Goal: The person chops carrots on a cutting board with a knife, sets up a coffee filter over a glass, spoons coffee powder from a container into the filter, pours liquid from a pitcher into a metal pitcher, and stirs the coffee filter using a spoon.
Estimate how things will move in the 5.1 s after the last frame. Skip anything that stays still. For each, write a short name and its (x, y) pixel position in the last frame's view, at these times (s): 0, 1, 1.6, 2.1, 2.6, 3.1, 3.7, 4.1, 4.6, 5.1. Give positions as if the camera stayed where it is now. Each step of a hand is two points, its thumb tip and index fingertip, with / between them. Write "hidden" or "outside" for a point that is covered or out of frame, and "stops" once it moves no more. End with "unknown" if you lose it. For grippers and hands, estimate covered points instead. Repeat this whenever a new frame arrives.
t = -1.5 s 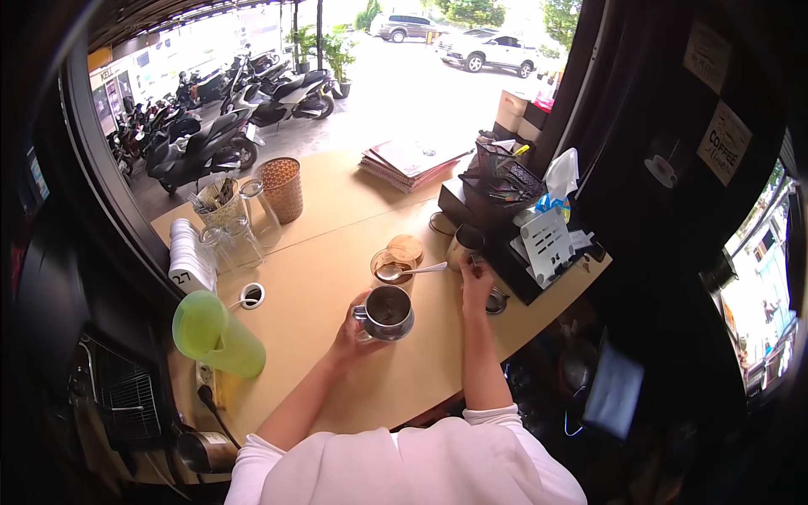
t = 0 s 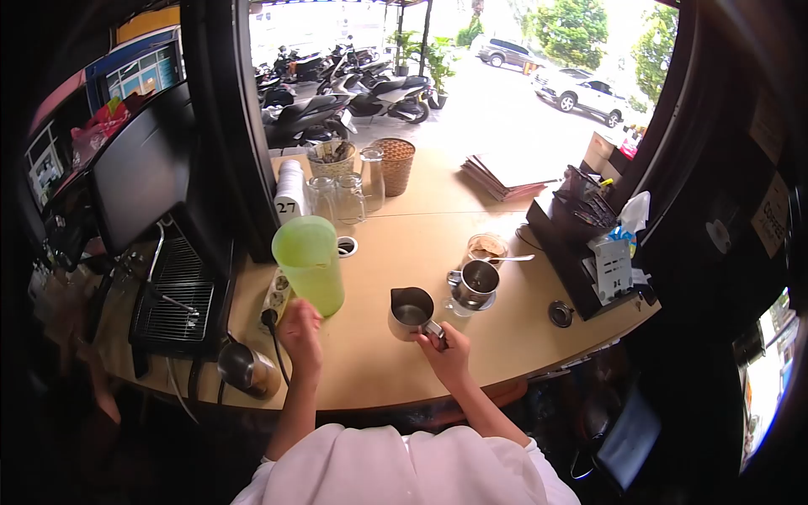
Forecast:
small stainless steel pitcher: (412, 314) (397, 298) (378, 278) (368, 273) (393, 275) (406, 279) (413, 283) (415, 285) stops
green plastic pitcher: (309, 263) (312, 267) (314, 271) (317, 272) (334, 270) (346, 269) (354, 269) (356, 268) stops
left hand: (306, 302)/(317, 311) (341, 272)/(287, 247) (269, 265)/(286, 255) (273, 249)/(295, 242) (288, 244)/(307, 237) (301, 240)/(321, 233) (312, 239)/(332, 234) (314, 240)/(334, 235) stops
right hand: (418, 334)/(439, 345) (401, 315)/(416, 325) (382, 293)/(402, 303) (372, 287)/(390, 299) (395, 290)/(414, 304) (408, 295)/(428, 310) (418, 301)/(436, 313) (420, 302)/(438, 318) stops

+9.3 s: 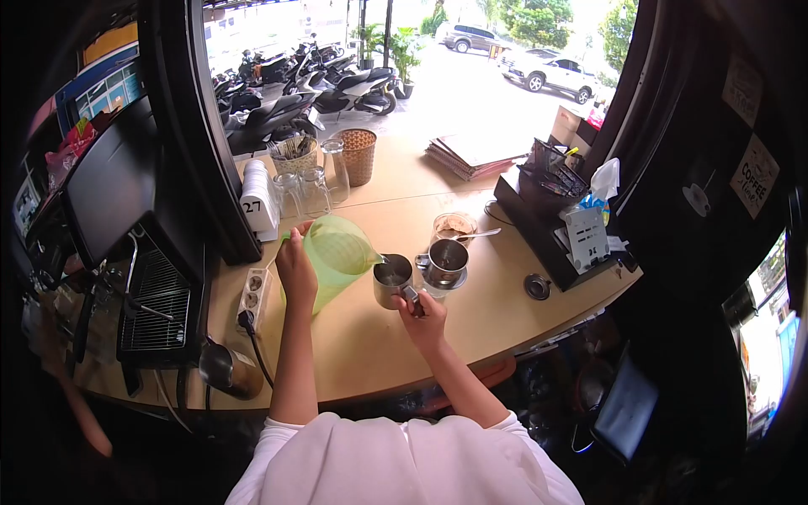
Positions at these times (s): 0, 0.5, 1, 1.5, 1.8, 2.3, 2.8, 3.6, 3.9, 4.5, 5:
metal spoon: (473, 235) (473, 235) (473, 235) (473, 235) (473, 235) (473, 235) (473, 235) (473, 235) (473, 235) (465, 216) (478, 217)
small stainless steel pitcher: (393, 279) (392, 280) (390, 282) (386, 284) (385, 284) (382, 287) (385, 278) (391, 269) (382, 261) (382, 251) (381, 253)
green plastic pitcher: (336, 258) (332, 257) (318, 260) (294, 261) stops
left hand: (290, 231)/(311, 227) (287, 231)/(307, 226) (273, 233)/(293, 229) (252, 238)/(273, 226) (253, 242)/(275, 229) (337, 299)/(327, 284) (374, 297)/(380, 295) (387, 285)/(387, 292) (354, 262)/(367, 269) (350, 226)/(360, 241) (345, 230)/(359, 241)
right hand: (398, 298)/(414, 311) (397, 297)/(418, 313) (395, 299)/(416, 312) (393, 300)/(412, 314) (394, 301)/(411, 315) (388, 303)/(406, 316) (390, 302)/(397, 310) (444, 314)/(439, 307) (492, 248)/(499, 238) (472, 204)/(476, 207) (489, 209)/(491, 213)

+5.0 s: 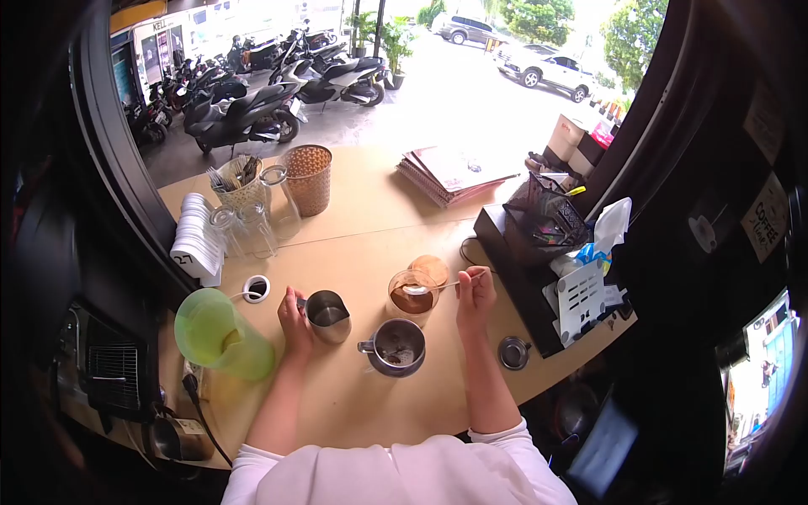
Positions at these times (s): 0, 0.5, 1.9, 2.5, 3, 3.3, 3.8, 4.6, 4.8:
metal spoon: (443, 285) (439, 285) (442, 287) (441, 288) (443, 287) (444, 286) (454, 310) (403, 352) (420, 348)
right hand: (459, 273)/(463, 278) (452, 277)/(456, 281) (460, 277)/(463, 281) (455, 280)/(457, 283) (462, 280)/(464, 282) (486, 282)/(473, 282) (520, 283)/(500, 290) (404, 358)/(417, 354) (421, 357)/(434, 352)

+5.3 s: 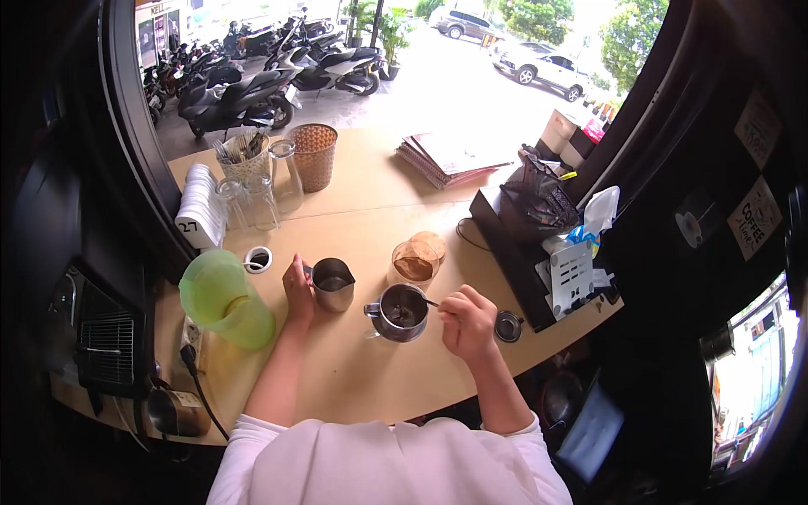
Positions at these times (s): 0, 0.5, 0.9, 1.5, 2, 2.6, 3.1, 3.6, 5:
metal spoon: (433, 304) (470, 313) (472, 308) (476, 302) (478, 310) (460, 307) (444, 304) (435, 305) (437, 317)
small stainless steel pitcher: (332, 284) (332, 284) (330, 285) (333, 285) (333, 277) (357, 271) (357, 273) (357, 272) (343, 277)
left hand: (295, 254)/(307, 273) (301, 257)/(306, 273) (299, 257)/(304, 274) (302, 255)/(306, 272) (303, 236)/(305, 254) (334, 219)/(332, 241) (340, 221)/(330, 248) (340, 224)/(332, 249) (322, 242)/(320, 255)
right hand: (440, 307)/(452, 305) (510, 311)/(497, 315) (506, 311)/(494, 314) (514, 309)/(502, 311) (518, 314)/(506, 316) (512, 302)/(499, 305) (492, 292)/(481, 297) (458, 284)/(459, 287) (473, 335)/(494, 296)

